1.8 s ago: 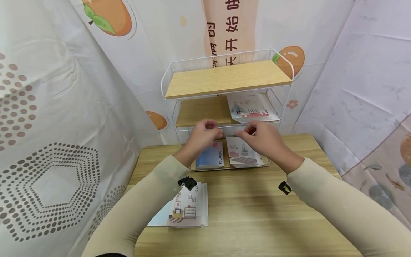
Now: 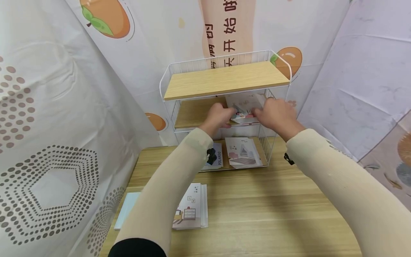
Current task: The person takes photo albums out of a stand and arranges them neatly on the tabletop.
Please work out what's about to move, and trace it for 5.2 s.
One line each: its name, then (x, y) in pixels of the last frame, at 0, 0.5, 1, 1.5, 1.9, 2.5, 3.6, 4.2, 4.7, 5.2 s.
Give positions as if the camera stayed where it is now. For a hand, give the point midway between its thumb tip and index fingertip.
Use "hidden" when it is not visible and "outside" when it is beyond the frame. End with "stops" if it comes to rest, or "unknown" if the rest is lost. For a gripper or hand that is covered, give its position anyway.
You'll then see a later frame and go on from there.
white photo album with blue teepee illustration: (247, 108) (246, 108) (246, 108) (248, 110) (248, 112) (249, 114) (250, 124) (248, 133) (245, 145) (242, 157)
left hand: (229, 108) (230, 109) (231, 112) (229, 115) (229, 119) (232, 122) (235, 137) (232, 146) (229, 159) (226, 170)
right hand: (261, 112) (262, 115) (261, 116) (262, 122) (261, 123) (263, 129) (264, 140) (262, 148) (260, 159) (255, 172)

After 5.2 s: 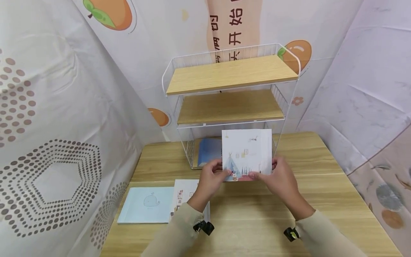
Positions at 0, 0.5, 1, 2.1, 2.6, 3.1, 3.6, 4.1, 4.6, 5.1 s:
white photo album with blue teepee illustration: (247, 155) (239, 169) (234, 177) (230, 192) (228, 197) (228, 199) stops
left hand: (229, 168) (221, 181) (217, 189) (213, 205) (213, 209) (212, 211) (213, 212) (213, 213) (210, 212) (209, 214)
right hand: (260, 170) (252, 183) (247, 191) (243, 207) (240, 211) (240, 214) stops

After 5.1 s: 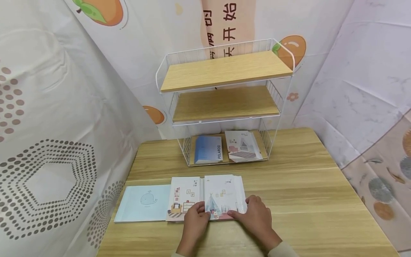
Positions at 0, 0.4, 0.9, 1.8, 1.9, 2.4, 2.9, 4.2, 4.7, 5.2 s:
left hand: (206, 211) (206, 210) (202, 210) (199, 191) (199, 189) (197, 176) (196, 163) (202, 156) (199, 157) (196, 160)
right hand: (237, 211) (236, 211) (236, 205) (229, 184) (227, 182) (220, 171) (219, 164) (213, 157) (212, 158) (214, 161)

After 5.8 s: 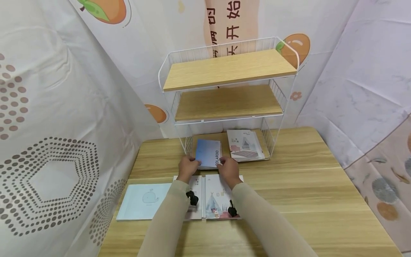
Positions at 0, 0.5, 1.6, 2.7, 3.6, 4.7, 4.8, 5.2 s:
blue Polaroid photo album: (208, 154) (209, 153) (210, 152) (227, 157) (245, 173) (260, 190) stops
left hand: (196, 161) (196, 163) (198, 164) (214, 170) (231, 187) (248, 205) (249, 206) (250, 208)
right hand: (218, 164) (218, 166) (220, 165) (240, 172) (258, 190) (276, 206) stops

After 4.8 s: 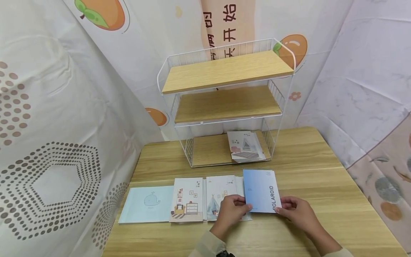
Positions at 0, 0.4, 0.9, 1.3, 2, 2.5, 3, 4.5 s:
left hand: (250, 207) (251, 209) (252, 210) (252, 210) (253, 210) (254, 210) (252, 210) (237, 181)
right hand: (278, 207) (278, 209) (279, 210) (279, 209) (281, 209) (284, 210) (288, 208) (270, 176)

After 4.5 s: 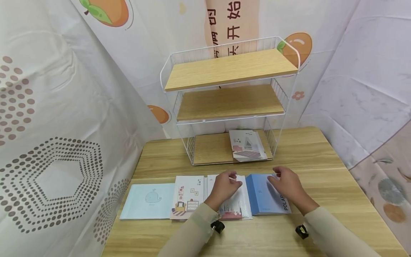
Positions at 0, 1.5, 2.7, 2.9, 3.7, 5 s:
white photo album with pink and gray illustration: (247, 145) (247, 144) (248, 148) (248, 149) (245, 150) (263, 167)
left hand: (239, 180) (228, 153) (233, 157) (232, 158) (233, 166) (250, 181)
right hand: (272, 175) (259, 159) (261, 163) (260, 165) (259, 167) (282, 182)

